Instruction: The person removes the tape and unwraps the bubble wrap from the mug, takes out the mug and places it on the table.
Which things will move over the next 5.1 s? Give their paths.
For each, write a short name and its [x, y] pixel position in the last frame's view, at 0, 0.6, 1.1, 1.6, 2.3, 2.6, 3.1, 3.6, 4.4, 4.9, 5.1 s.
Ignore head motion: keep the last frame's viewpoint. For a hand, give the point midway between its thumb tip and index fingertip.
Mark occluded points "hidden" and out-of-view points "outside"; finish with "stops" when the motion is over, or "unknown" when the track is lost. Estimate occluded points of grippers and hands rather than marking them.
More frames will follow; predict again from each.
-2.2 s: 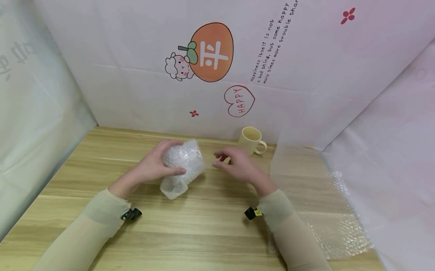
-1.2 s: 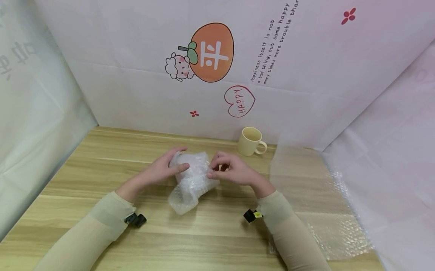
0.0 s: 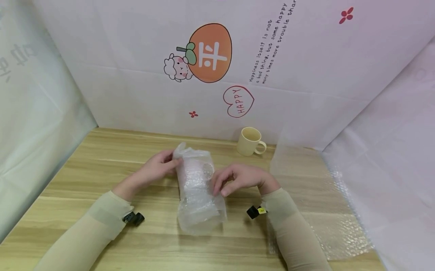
pink mug: [192, 175] [188, 179] [193, 182] [195, 181] [196, 181] [195, 182] [195, 182] [194, 183] [199, 185] [202, 186] [203, 187]
clear bubble wrap sheet: [198, 189] [195, 190] [200, 190] [202, 191] [210, 194] [212, 193] [211, 193] [210, 193] stops
left hand: [187, 158] [180, 154] [189, 163] [193, 168] [192, 168] [191, 168] [191, 168] [190, 163] [220, 190] [215, 191] [210, 189]
right hand: [222, 195] [219, 203] [219, 192] [209, 173] [228, 170] [235, 171] [220, 176] [215, 180] stops

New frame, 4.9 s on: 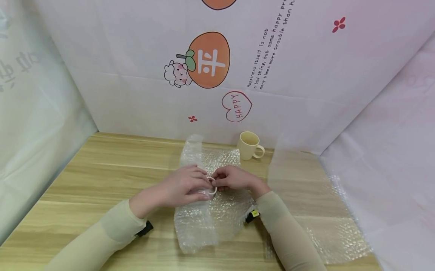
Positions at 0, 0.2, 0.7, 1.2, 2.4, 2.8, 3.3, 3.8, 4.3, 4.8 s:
pink mug: [201, 189] [202, 190] [196, 185] [195, 185] [193, 185] [192, 185] [191, 186] [191, 186] [196, 175] [208, 153]
clear bubble wrap sheet: [209, 199] [207, 198] [202, 200] [197, 200] [186, 201] [185, 201] [185, 201] [184, 201] [181, 196] [163, 195]
left hand: [214, 194] [209, 192] [191, 188] [171, 185] [157, 197] [157, 191] [151, 182] [150, 182] [146, 180] [132, 178]
right hand: [215, 184] [216, 184] [216, 185] [216, 184] [213, 184] [212, 184] [211, 183] [211, 182] [216, 171] [226, 155]

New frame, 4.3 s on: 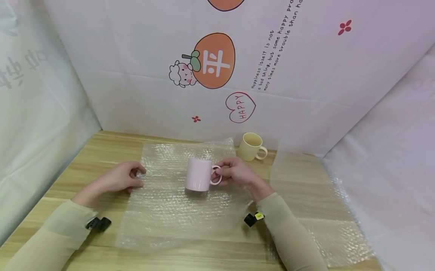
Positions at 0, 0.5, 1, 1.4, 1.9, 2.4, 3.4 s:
pink mug: [198, 175] [211, 153] [218, 148] [218, 147] [215, 144] stops
clear bubble wrap sheet: [184, 196] [165, 194] [151, 189] [145, 183] [137, 179] stops
left hand: [149, 179] [135, 176] [119, 170] [109, 165] [103, 156] [102, 152] [103, 184]
right hand: [219, 171] [229, 155] [234, 152] [232, 151] [230, 148] [227, 150] [188, 178]

